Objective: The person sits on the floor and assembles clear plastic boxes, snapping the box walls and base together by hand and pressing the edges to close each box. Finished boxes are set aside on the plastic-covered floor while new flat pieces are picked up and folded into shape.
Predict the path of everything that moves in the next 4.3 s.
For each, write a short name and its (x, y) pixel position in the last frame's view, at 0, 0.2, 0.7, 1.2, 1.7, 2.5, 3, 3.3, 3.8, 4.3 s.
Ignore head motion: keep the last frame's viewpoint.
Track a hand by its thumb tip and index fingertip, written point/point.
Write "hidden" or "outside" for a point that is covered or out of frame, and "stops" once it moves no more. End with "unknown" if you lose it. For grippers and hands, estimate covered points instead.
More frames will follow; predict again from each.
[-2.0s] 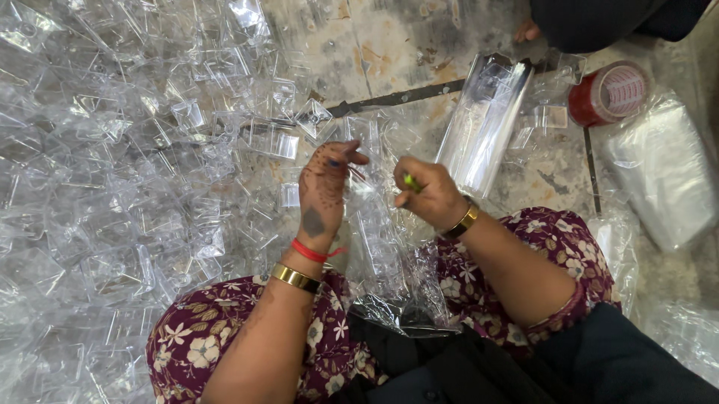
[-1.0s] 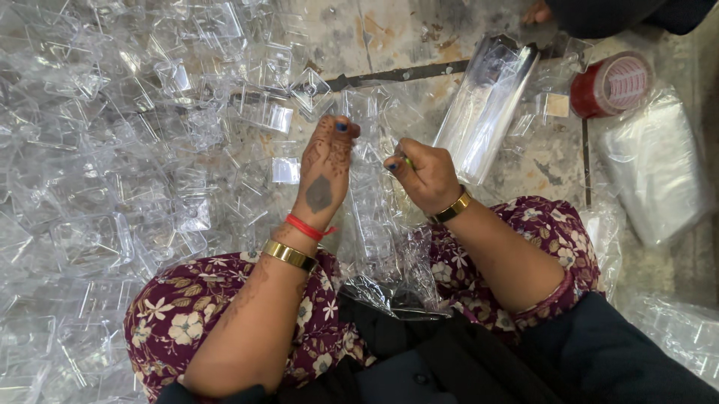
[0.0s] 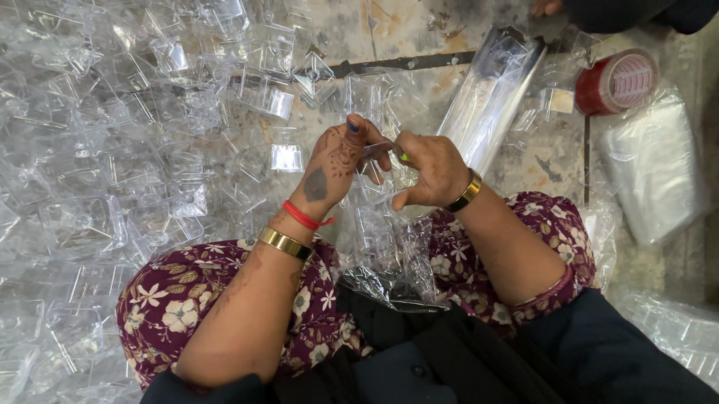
neon green craft knife: (404, 158) (404, 176) (425, 180) (439, 167) (427, 164) (410, 134) (429, 128) (424, 133) (424, 136) (414, 157)
clear plastic bag: (385, 219) (385, 219) (385, 202) (418, 184) (429, 189) (412, 179) stops
clear plastic box: (377, 171) (371, 167) (314, 103) (343, 151) (346, 161) hidden hidden hidden hidden hidden
clear plastic box: (312, 72) (312, 72) (312, 72) (312, 72) (318, 80) (359, 119) (374, 130) (384, 141) (386, 147) (373, 132)
left hand: (351, 118)/(386, 149) (349, 118)/(377, 146) (320, 97)/(287, 74) (336, 181)/(333, 139) (335, 129)/(325, 88) (317, 92)/(342, 95) (330, 91)/(355, 106) (353, 100)/(372, 128) (354, 104)/(374, 131) (335, 98)/(357, 117)
right hand: (393, 208)/(402, 154) (383, 200)/(408, 174) (351, 214)/(346, 179) (388, 177)/(399, 162) (378, 170)/(386, 152) (386, 156)/(396, 123) (404, 176)/(421, 125) (399, 194)/(417, 123) (397, 199)/(420, 129) (388, 165)/(413, 150)

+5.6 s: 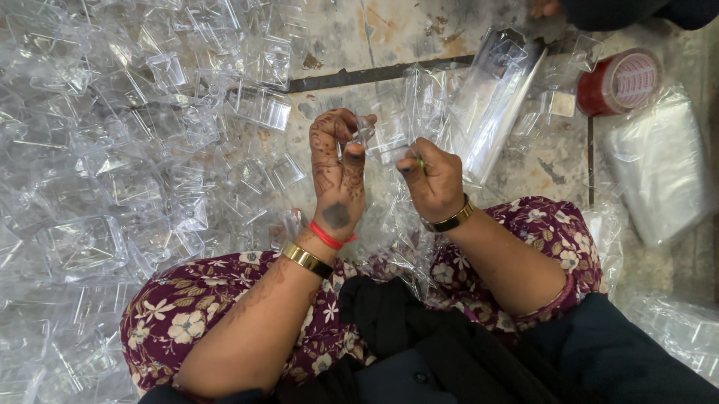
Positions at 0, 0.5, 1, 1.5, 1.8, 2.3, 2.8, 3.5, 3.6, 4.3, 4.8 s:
neon green craft knife: (421, 164) (447, 150) (452, 138) (436, 144) (431, 144) (427, 159) (437, 143) (432, 169) (433, 172) (427, 150) (425, 153)
clear plastic box: (384, 138) (391, 131) (401, 137) (396, 137) (398, 138) (388, 134) (394, 146) (398, 160) (399, 161) (387, 147) (381, 143)
left hand: (359, 145)/(351, 133) (375, 150)/(355, 92) (389, 161)/(380, 106) (403, 172)/(365, 115) (411, 178)/(380, 128) (402, 169)/(378, 134) (400, 169)/(384, 122) (393, 166)/(389, 134) (395, 166)/(394, 133) (376, 145)/(393, 110) (371, 146)/(376, 110)
right hand: (402, 162)/(411, 165) (412, 154)/(428, 127) (437, 129)/(435, 106) (418, 163)/(427, 142) (410, 175)/(424, 141) (402, 163)/(423, 167) (412, 172)/(431, 144) (405, 196)/(436, 170) (405, 201)/(434, 172) (419, 182)/(418, 149) (412, 160)/(416, 164)

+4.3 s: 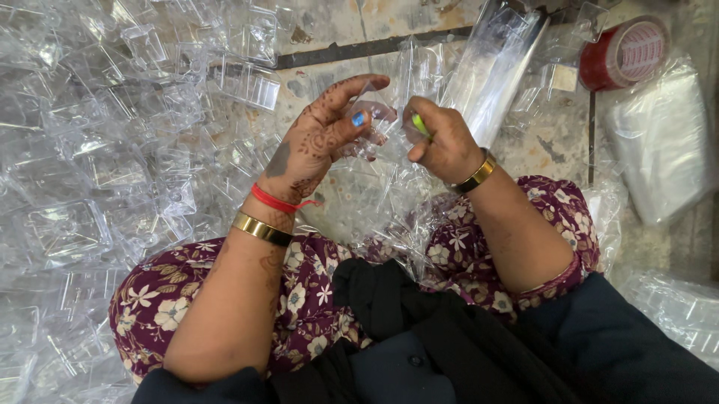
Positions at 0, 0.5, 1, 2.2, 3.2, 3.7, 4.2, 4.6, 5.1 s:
neon green craft knife: (419, 125) (417, 128) (447, 106) (425, 133) (418, 130) (411, 135) (407, 140) (407, 157) (407, 148)
clear plastic box: (376, 120) (370, 116) (344, 151) (347, 166) (347, 166) hidden hidden hidden hidden
clear plastic box: (250, 86) (250, 86) (250, 86) (253, 94) (356, 107) (362, 148) (365, 161) (365, 152) (364, 120)
left hand: (364, 117)/(382, 81) (359, 119)/(364, 81) (339, 167)/(335, 140) (316, 109)/(254, 54) (323, 104)/(342, 73) (328, 103)/(357, 120) (343, 110)/(369, 129) (337, 105)/(362, 125) (384, 141)/(349, 83)
right hand: (411, 157)/(411, 124) (403, 136)/(409, 141) (436, 105)/(433, 117) (400, 135)/(418, 132) (421, 111)/(401, 106) (403, 182)/(401, 129) (397, 202)/(406, 138) (390, 184)/(406, 152) (392, 152)/(396, 160)

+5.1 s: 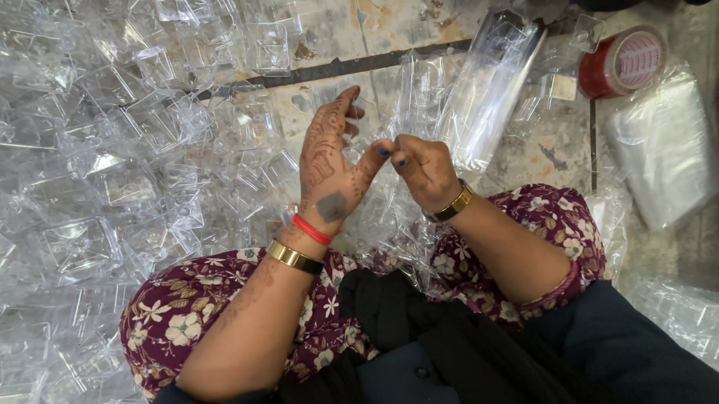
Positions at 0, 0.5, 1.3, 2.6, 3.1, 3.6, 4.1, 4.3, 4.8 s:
neon green craft knife: (415, 156) (415, 147) (411, 158) (437, 135) (435, 142) (440, 132) stops
clear plastic box: (373, 129) (385, 163) (377, 161) (387, 121) (387, 119) (399, 125) (359, 152) (364, 180) (364, 180)
left hand: (393, 149)/(356, 94) (356, 127)/(391, 146) (361, 125)/(374, 136) (375, 123)/(358, 105) (377, 131)/(358, 123) (406, 166)/(384, 160) (361, 174)/(343, 121) (364, 194)/(348, 144) (328, 132)/(294, 108)
right hand: (400, 159)/(403, 168) (419, 198)/(405, 146) (398, 188)/(411, 156) (411, 124)/(412, 91) (389, 143)/(416, 92) (406, 127)/(411, 103) (416, 111)/(419, 101) (414, 113)/(417, 104) (412, 117)/(414, 107)

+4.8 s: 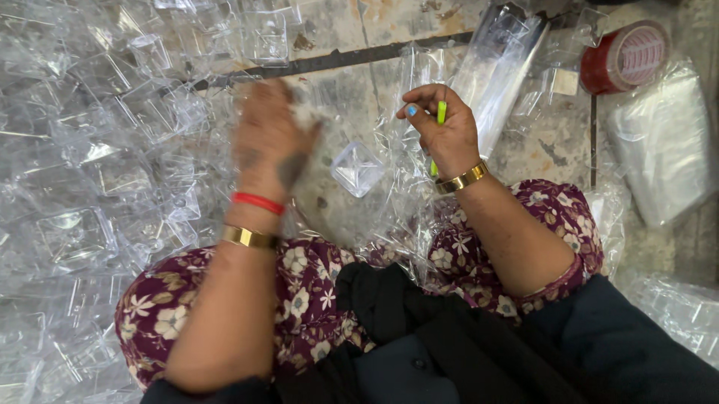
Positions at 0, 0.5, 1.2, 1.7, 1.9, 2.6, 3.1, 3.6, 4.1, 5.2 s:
neon green craft knife: (439, 126) (437, 128) (435, 125) (422, 138) (410, 130) (414, 136) (407, 145) (411, 140) (416, 135) hidden
clear plastic box: hidden (214, 80) (380, 102) (377, 122) (370, 121) (377, 145) (373, 131) (367, 120) (381, 134) (373, 132)
left hand: (324, 124)/(289, 98) (257, 109)/(221, 66) (388, 131)/(356, 86) (347, 99)/(371, 98) (324, 96)/(363, 97) (351, 105)/(379, 120) (342, 100)/(366, 108) (380, 145)/(349, 87) (366, 121)/(389, 113) (362, 130)/(379, 98)
right hand: (409, 110)/(411, 99) (405, 113)/(405, 102) (413, 98)/(412, 97) (436, 117)/(401, 110) (406, 118)/(394, 114) (391, 191)/(407, 130) (387, 167)/(408, 146) (402, 135)/(408, 145) (415, 175)/(406, 132) (418, 151)/(415, 156)

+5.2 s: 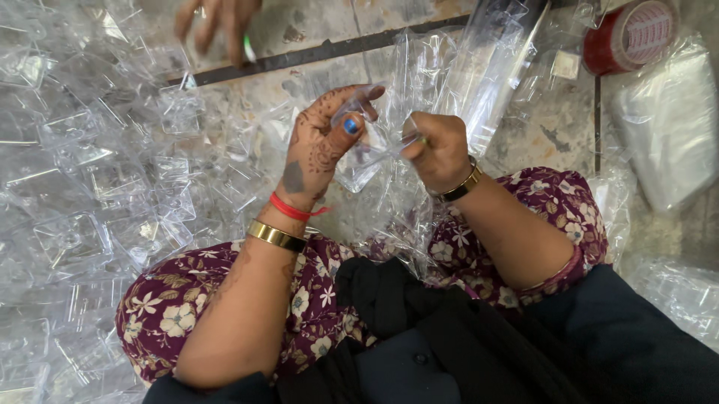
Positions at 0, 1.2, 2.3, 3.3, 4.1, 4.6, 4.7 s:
neon green craft knife: hidden (410, 138) (440, 118) (430, 121) stops
clear plastic box: (368, 123) (375, 144) (385, 96) (377, 94) hidden hidden hidden
left hand: (356, 123)/(374, 88) (351, 96)/(388, 121) (381, 120)/(368, 65) (360, 102)/(356, 102) (370, 185)/(370, 187) (362, 200)/(363, 202) (362, 202)/(362, 204)
right hand: (415, 142)/(413, 146) (399, 184)/(410, 136) (430, 79)/(410, 80) (417, 95)/(399, 77) (415, 74)/(412, 72) stops

